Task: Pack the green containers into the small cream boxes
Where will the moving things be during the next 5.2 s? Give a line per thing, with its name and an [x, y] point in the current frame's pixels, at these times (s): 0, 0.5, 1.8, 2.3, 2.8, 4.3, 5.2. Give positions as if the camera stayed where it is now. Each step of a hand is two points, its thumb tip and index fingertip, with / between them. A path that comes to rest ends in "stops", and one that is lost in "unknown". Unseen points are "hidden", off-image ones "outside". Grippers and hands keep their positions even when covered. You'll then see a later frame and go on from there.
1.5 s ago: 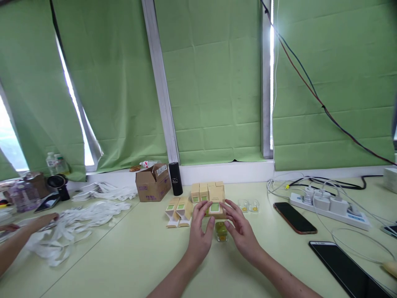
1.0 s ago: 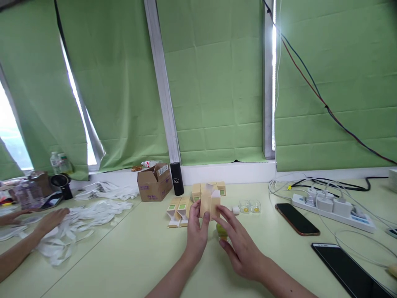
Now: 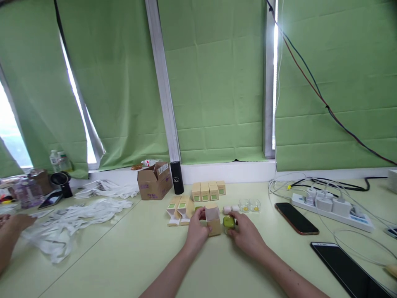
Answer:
small cream box: [213, 223] [216, 227] [223, 235] stops
green-lidded container: [229, 223] [230, 222] [227, 211] [229, 211] [223, 223] [223, 229] [223, 229]
left hand: [209, 230]/[208, 211] [211, 218]/[213, 216] [215, 223]/[217, 208] [210, 228]/[216, 209] [210, 228]/[216, 209] [212, 226]/[217, 210] [220, 222]/[216, 210]
right hand: [232, 232]/[228, 215] [235, 228]/[231, 216] [231, 216]/[231, 206] [231, 217]/[231, 208] [231, 231]/[225, 221] [236, 212]/[228, 213] [233, 220]/[230, 211]

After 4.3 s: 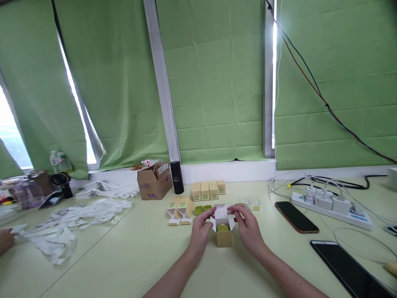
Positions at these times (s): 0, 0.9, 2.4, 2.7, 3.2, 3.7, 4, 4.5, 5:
left hand: [212, 226]/[217, 209] [220, 221]/[216, 210] [219, 223]/[216, 214] [218, 225]/[218, 220] [213, 225]/[216, 221] [217, 228]/[217, 230] [217, 230]/[218, 232] [217, 231]/[218, 234] [217, 226]/[218, 233]
right hand: [235, 211]/[228, 212] [233, 219]/[230, 210] [226, 222]/[225, 214] [228, 221]/[226, 215] [230, 222]/[228, 223] [231, 228]/[229, 229] [232, 230]/[230, 232] [232, 232]/[230, 234] [232, 233]/[229, 233]

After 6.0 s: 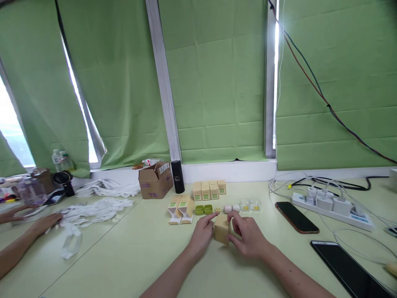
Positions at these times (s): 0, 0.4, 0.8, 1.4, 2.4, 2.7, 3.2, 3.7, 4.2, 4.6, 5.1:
small cream box: [222, 229] [224, 226] [226, 226] [226, 225] [224, 194] stops
left hand: [213, 221]/[219, 214] [211, 222]/[216, 222] [207, 223]/[213, 227] [206, 225]/[212, 223] [207, 226]/[213, 224] [209, 226]/[214, 225] [209, 227]/[214, 225] [209, 228]/[216, 227] [207, 218]/[210, 216] [204, 213]/[206, 214] [202, 223]/[209, 221]
right hand: [232, 236]/[229, 225] [238, 221]/[237, 217] [242, 226]/[241, 226] [231, 234]/[228, 212] [228, 195]/[227, 188] [231, 200]/[229, 199] [225, 199]/[226, 194] [231, 209]/[227, 208] [227, 235]/[223, 235] [228, 237]/[222, 235] [232, 228]/[224, 216]

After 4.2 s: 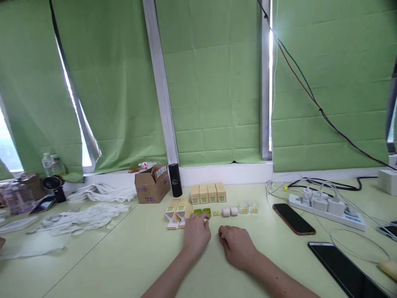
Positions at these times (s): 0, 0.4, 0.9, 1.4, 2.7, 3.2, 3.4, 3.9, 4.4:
green container lid: [207, 212] [207, 213] [213, 215] [222, 219] [221, 220] [223, 222] [221, 225] [207, 211] [203, 212]
left hand: [205, 222]/[208, 220] [203, 217]/[204, 218] [201, 227]/[208, 225] [211, 228]/[217, 220] [212, 221]/[215, 224] [216, 230]/[216, 218] [216, 233]/[221, 217] [204, 213]/[206, 204] [200, 213]/[204, 208]
right hand: [226, 239]/[222, 239] [227, 241]/[221, 239] [231, 231]/[223, 219] [229, 229]/[224, 212] [222, 228]/[220, 215] [224, 227]/[221, 220] [223, 226]/[221, 226] [230, 221]/[227, 224] [222, 214]/[218, 214]

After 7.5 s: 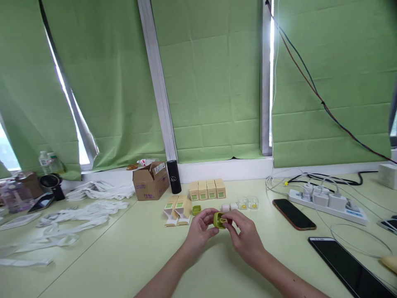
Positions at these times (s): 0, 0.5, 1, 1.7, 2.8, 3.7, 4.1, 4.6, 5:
left hand: [220, 231]/[217, 213] [223, 235]/[219, 215] [224, 236]/[221, 216] [222, 229]/[219, 211] [217, 219]/[215, 226] [217, 218]/[215, 225] [215, 218]/[214, 225] [214, 217]/[212, 224] [210, 215]/[210, 218]
right hand: [228, 222]/[221, 221] [229, 220]/[223, 222] [228, 222]/[224, 226] [227, 229]/[219, 213] [227, 227]/[221, 215] stops

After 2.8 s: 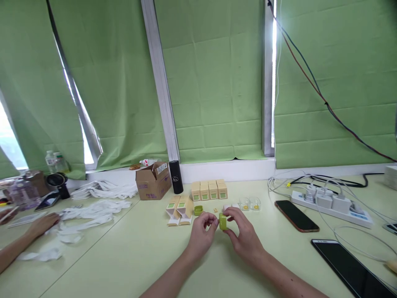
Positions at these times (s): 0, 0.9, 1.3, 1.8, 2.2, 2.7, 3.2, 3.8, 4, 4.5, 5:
small yellow loop pull: [218, 221] [218, 221] [218, 220] [218, 220] [218, 218] hidden hidden hidden hidden hidden [221, 212]
left hand: [219, 219]/[217, 226] [219, 218]/[217, 225] [217, 218]/[216, 225] [216, 218]/[214, 224] [212, 215]/[212, 218] [219, 227]/[220, 210] [218, 226]/[221, 213] [217, 225]/[221, 212] [218, 225]/[221, 213] [217, 225]/[219, 212] [218, 220]/[218, 212]
right hand: [229, 227]/[223, 215] [229, 227]/[223, 215] [229, 227]/[223, 215] [230, 227]/[223, 214] [230, 227]/[224, 213] [231, 225]/[224, 215] [230, 226]/[220, 220] [230, 225]/[219, 220] [230, 225]/[219, 220] [229, 225]/[217, 223] [231, 229]/[224, 211]

